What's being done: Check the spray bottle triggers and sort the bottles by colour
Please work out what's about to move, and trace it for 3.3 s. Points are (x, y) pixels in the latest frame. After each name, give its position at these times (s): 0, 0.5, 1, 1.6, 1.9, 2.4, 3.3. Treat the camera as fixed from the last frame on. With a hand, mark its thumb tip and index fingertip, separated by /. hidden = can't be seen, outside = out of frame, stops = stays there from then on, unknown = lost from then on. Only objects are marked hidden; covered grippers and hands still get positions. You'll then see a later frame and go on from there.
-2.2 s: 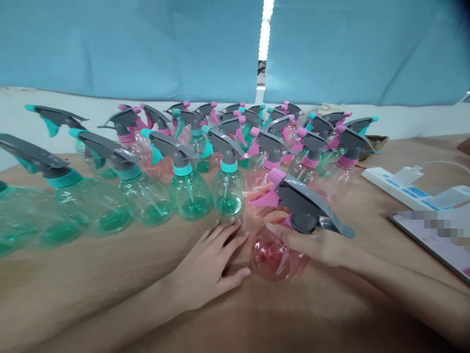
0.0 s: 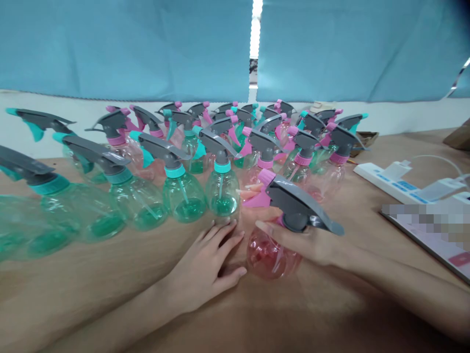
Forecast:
pink spray bottle: (275, 247) (280, 251) (292, 263) (383, 232) (402, 209) (369, 172) (370, 166)
left hand: (242, 269)/(244, 236) (243, 267)/(245, 235) (247, 266)/(245, 236) (312, 276)/(308, 242) (332, 268)/(327, 237) (337, 253)/(333, 227) (343, 243)/(338, 221)
right hand: (260, 222)/(263, 225) (261, 243)/(279, 226) (268, 266)/(281, 230) (359, 244)/(361, 205) (384, 216)/(390, 199) (360, 173)/(360, 163) (367, 175)/(373, 154)

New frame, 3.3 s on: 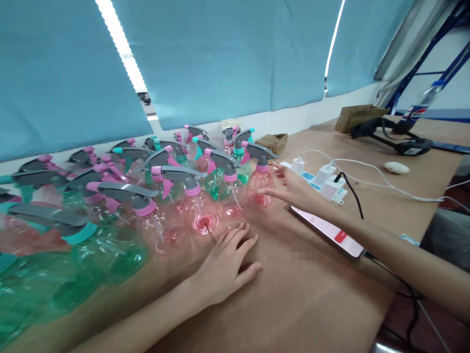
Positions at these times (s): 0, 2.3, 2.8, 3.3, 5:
green spray bottle: hidden hidden hidden outside (155, 333)

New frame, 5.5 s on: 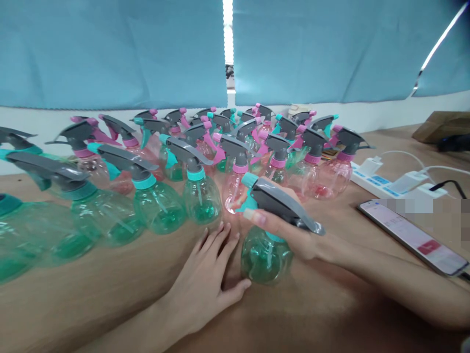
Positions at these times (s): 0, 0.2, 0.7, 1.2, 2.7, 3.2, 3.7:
green spray bottle: (267, 253) (263, 252) (261, 252) (268, 268) (269, 315) (255, 292) (251, 283)
left hand: (247, 282)/(243, 236) (247, 282)/(242, 236) (244, 281)/(239, 238) (247, 285)/(240, 244) (233, 306)/(230, 261) (226, 301)/(225, 258) (226, 301)/(225, 258)
right hand: (245, 215)/(264, 217) (241, 220)/(241, 206) (240, 222)/(237, 203) (243, 223)/(238, 214) (244, 260)/(243, 250) (237, 246)/(245, 242) (231, 239)/(231, 231)

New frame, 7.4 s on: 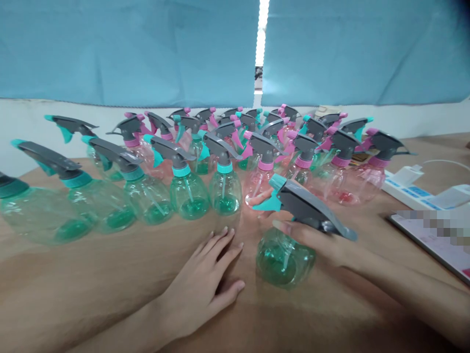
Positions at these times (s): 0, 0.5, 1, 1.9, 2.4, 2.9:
right hand: (273, 225)/(256, 206) (274, 224)/(257, 208) (278, 224)/(268, 221) (282, 228)/(277, 230) (271, 223)/(284, 241) (273, 225)/(267, 232)

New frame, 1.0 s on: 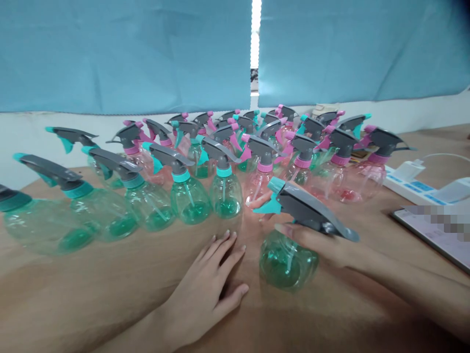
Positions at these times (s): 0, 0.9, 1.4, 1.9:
right hand: (280, 227)/(269, 224) (284, 231)/(279, 233) (273, 226)/(286, 243) (274, 228)/(269, 234)

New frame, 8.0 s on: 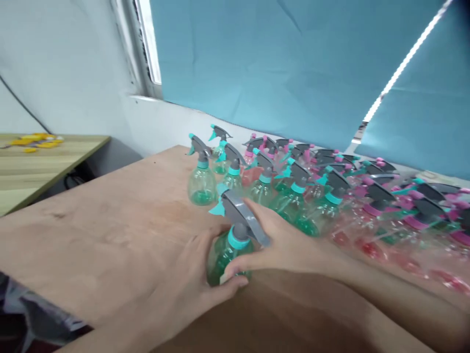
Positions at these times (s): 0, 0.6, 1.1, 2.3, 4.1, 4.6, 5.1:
green spray bottle: (229, 258) (171, 197) (178, 180) stops
green spray bottle: (201, 183) (201, 183) (201, 186) (232, 248) (383, 288) stops
right hand: (227, 278)/(222, 211) (193, 149)/(200, 134) (194, 146)/(197, 135) (228, 203)/(223, 184) (415, 241)/(445, 259) unknown

